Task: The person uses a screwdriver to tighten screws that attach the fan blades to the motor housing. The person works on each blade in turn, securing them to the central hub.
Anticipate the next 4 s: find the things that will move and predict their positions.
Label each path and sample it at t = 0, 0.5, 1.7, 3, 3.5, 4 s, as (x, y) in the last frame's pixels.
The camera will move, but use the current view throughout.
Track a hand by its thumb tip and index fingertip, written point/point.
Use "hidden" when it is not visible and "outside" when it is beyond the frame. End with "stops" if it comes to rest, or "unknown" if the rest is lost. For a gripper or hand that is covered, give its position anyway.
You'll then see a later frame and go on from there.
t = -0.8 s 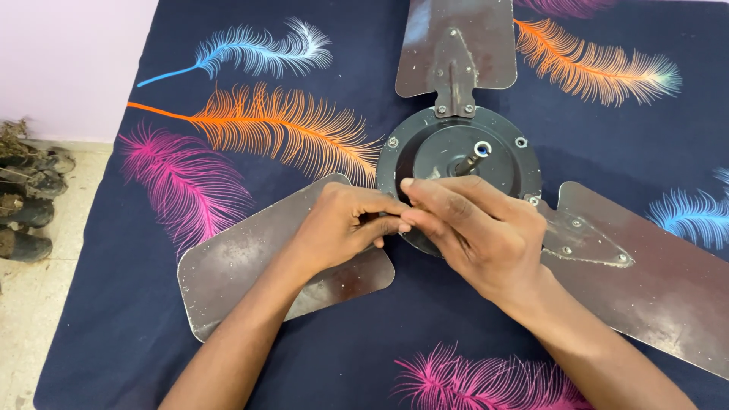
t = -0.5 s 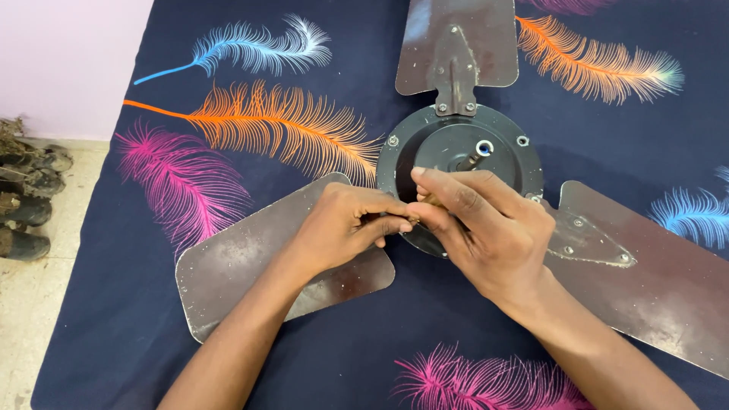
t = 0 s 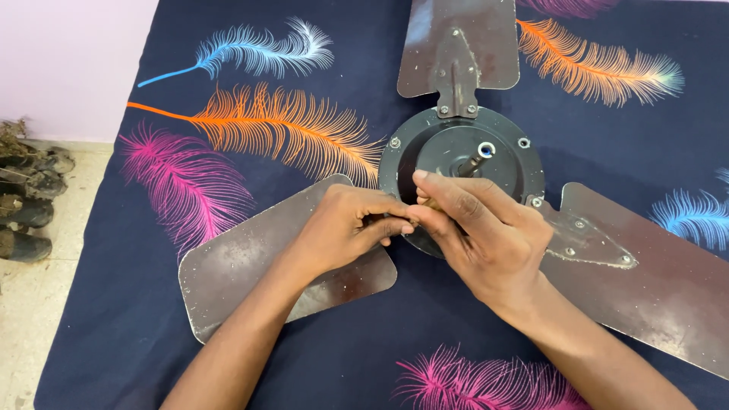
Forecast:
small yellow-brown screwdriver: (434, 203) (435, 205) (464, 210) (532, 236) (526, 243) (525, 243)
left hand: (408, 225)/(415, 211) (408, 227)/(413, 212) (407, 220)/(408, 209) (449, 190)/(432, 233) stops
right hand: (415, 204)/(427, 170) (413, 203)/(428, 174) (470, 181)/(466, 168) (588, 209)/(536, 250) (575, 213)/(529, 256) (574, 214)/(527, 257)

